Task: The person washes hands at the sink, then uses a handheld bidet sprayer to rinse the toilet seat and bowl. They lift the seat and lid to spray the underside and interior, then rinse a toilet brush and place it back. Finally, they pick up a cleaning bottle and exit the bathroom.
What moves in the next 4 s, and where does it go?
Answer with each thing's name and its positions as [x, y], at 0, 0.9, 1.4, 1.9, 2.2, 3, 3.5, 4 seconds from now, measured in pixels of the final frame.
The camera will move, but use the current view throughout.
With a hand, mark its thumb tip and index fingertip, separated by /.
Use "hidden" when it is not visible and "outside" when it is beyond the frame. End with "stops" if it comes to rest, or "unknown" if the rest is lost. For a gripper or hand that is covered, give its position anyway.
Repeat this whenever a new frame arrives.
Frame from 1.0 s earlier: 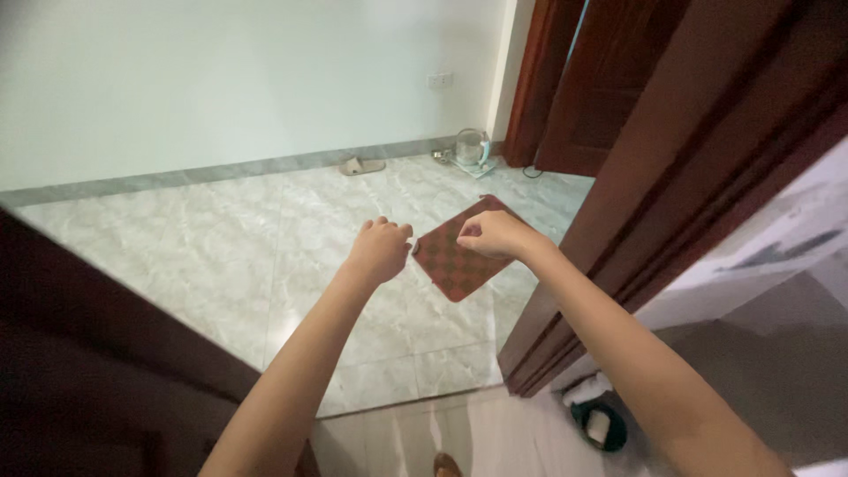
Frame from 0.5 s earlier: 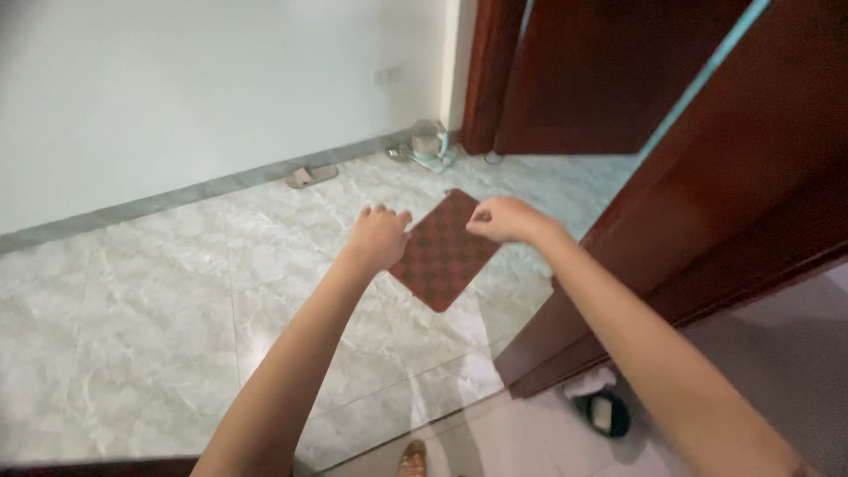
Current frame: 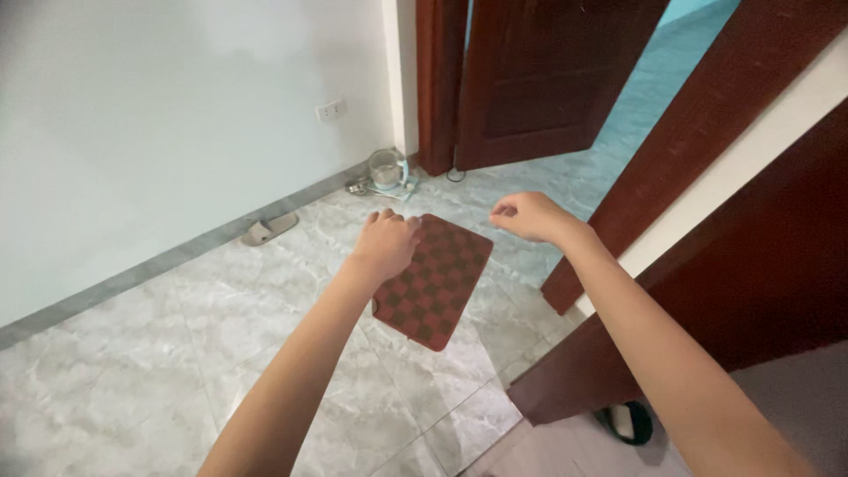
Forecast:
left hand: [417, 237]/[414, 228] [523, 110]/[530, 101] [618, 72]/[636, 65] [741, 56]/outside [845, 37]/outside outside [574, 114]/[574, 108] [238, 147]/[222, 152]
right hand: [491, 220]/[495, 215] [563, 113]/[577, 125] [683, 51]/[702, 59] outside outside outside [530, 107]/[516, 121] [191, 113]/[182, 120]

